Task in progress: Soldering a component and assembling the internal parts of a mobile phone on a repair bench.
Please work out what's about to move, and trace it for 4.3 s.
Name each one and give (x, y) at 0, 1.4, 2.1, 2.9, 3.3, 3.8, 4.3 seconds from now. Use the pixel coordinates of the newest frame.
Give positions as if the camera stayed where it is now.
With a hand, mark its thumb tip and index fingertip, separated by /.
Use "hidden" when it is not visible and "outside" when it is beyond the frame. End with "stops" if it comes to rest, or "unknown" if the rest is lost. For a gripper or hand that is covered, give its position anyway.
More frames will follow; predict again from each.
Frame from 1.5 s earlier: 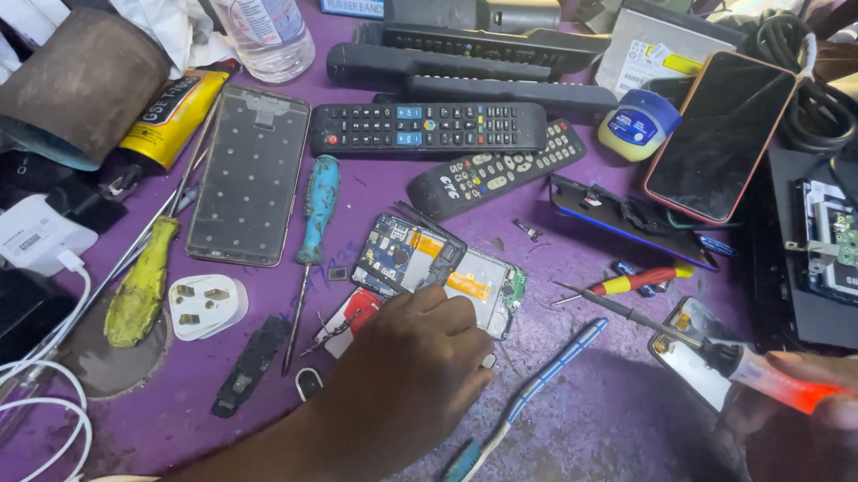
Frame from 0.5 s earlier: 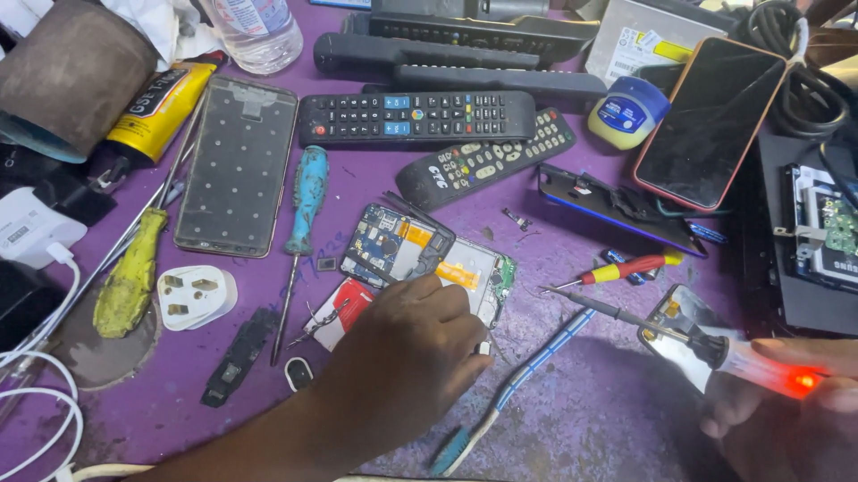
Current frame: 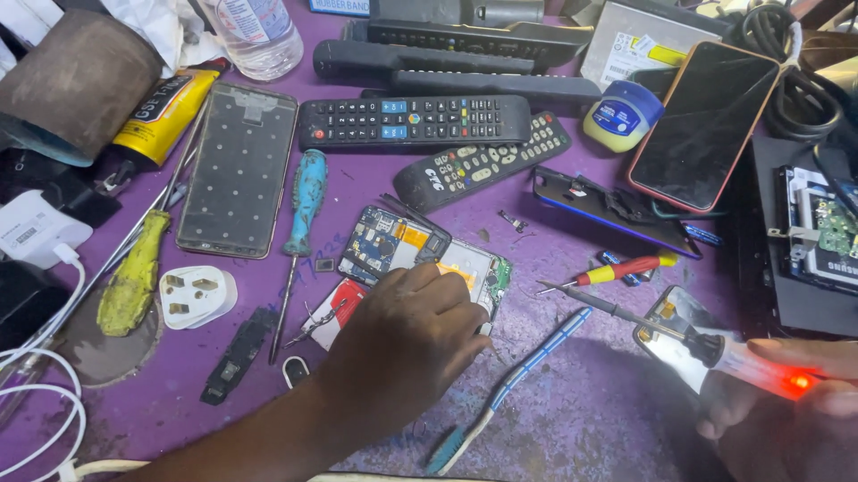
soldering iron with translucent glowing red handle: (713, 351) (741, 329) (718, 378) (727, 349) (723, 343) (716, 338) (713, 344)
left hand: (482, 344)/(458, 340) (484, 312)/(485, 314) (476, 302)/(460, 319) (483, 352)/(466, 320) (494, 343)/(475, 322) (488, 339)/(485, 332) (479, 300)/(488, 308)
right hand: (815, 393)/(766, 341) (831, 361)/(752, 398) (811, 379)/(756, 369) (842, 390)/(763, 358) (797, 358)/(748, 354) (787, 352)/(749, 353) (808, 380)/(760, 338)

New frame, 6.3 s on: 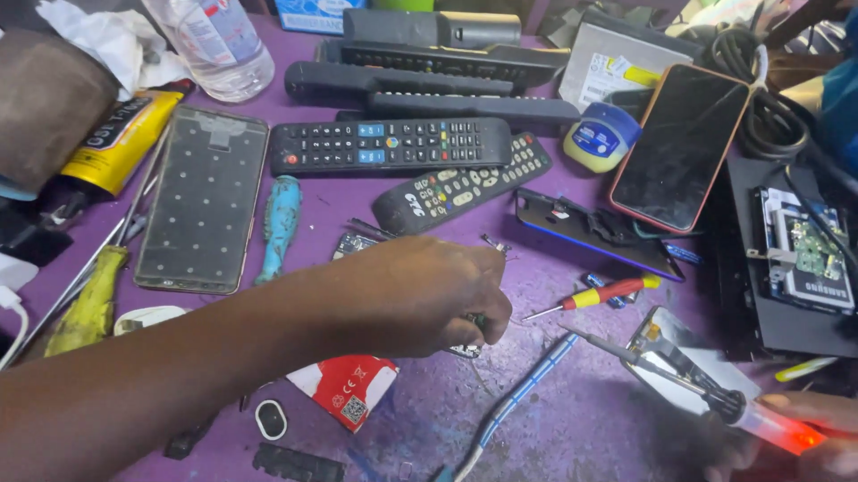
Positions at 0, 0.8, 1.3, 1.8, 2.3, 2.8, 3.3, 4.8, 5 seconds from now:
soldering iron with translucent glowing red handle: hidden hidden (712, 429) (678, 420) (663, 414) (652, 410) (649, 409) stops
left hand: (476, 347)/(476, 348) (464, 326)/(472, 340) (469, 330)/(481, 344) (461, 324)/(471, 347) (451, 319)/(460, 346) (436, 315)/(450, 342) (440, 314)/(454, 342) (419, 314)/(448, 344) (419, 314)/(448, 343)

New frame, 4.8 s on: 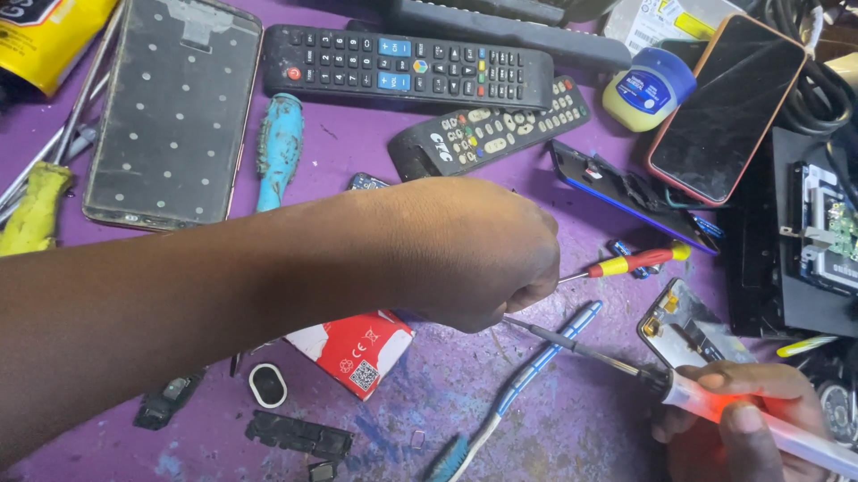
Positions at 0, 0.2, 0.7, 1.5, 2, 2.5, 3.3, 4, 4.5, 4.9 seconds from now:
left hand: (437, 280)/(467, 314) (438, 280)/(468, 313) (439, 280)/(469, 313) (467, 279)/(479, 311) (473, 279)/(475, 304) (474, 278)/(477, 306) (479, 278)/(485, 311) (464, 274)/(464, 310) (472, 275)/(479, 308) (478, 275)/(505, 308)
right hand: (740, 408)/(712, 381) (737, 405)/(708, 380) (738, 409)/(710, 382) (737, 408)/(708, 380) (737, 409)/(708, 379) (745, 410)/(719, 382) (748, 412)/(725, 390) (751, 410)/(730, 390) (750, 410)/(723, 383) (749, 407)/(718, 383)

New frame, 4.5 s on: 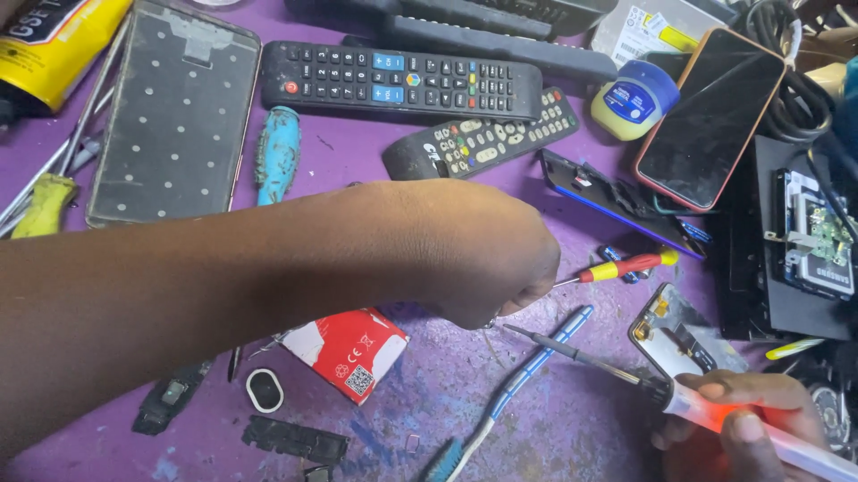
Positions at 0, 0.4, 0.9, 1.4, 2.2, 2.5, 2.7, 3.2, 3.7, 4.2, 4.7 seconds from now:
soldering iron with translucent glowing red handle: (662, 395) (665, 398) (671, 404) (671, 404) (667, 402) (667, 405) (664, 403) (663, 402) (656, 402) (652, 403) (691, 418)
left hand: (464, 281)/(470, 313) (469, 281)/(496, 314) (449, 277)/(481, 303) (468, 291)/(466, 310) (461, 294)/(469, 312) (459, 290)/(468, 312) (460, 297)/(468, 314) (446, 287)/(462, 312) (458, 298)/(469, 316) (457, 295)/(468, 316) (455, 286)/(467, 315)
right hand: (737, 413)/(712, 387) (737, 410)/(708, 386) (753, 421)/(714, 392) (748, 424)/(720, 397) (736, 411)/(701, 390) (742, 419)/(720, 389) (740, 419)/(714, 390) (735, 420)/(714, 393) (731, 421)/(708, 393) (725, 426)/(707, 396) (771, 451)/(727, 418)

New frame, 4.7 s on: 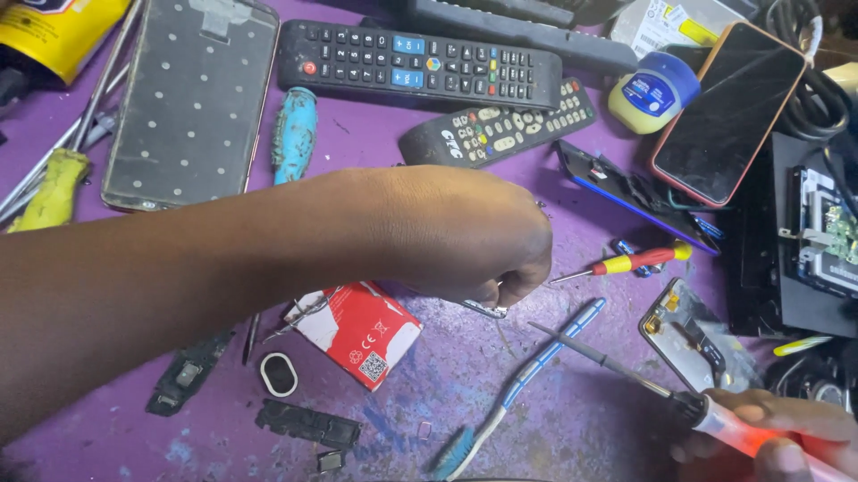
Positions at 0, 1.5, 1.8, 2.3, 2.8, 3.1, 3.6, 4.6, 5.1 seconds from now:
soldering iron with translucent glowing red handle: (694, 408) (673, 401) (665, 403) (668, 406) (672, 398) (671, 393) (659, 383) (652, 380) (649, 379)
left hand: (468, 271)/(480, 300) (493, 308)/(482, 291) (498, 294)/(497, 280) (486, 286)/(487, 295) (487, 282)/(478, 297) (490, 274)/(474, 290) (477, 271)/(470, 288) (479, 276)/(473, 288) (483, 276)/(473, 288)
right hand: (774, 440)/(730, 409) (752, 425)/(720, 399) (743, 427)/(708, 391) (741, 426)/(703, 396) (749, 423)/(715, 395) (754, 425)/(724, 389) (739, 412)/(713, 379) (731, 411)/(705, 378) (728, 409)/(704, 372)

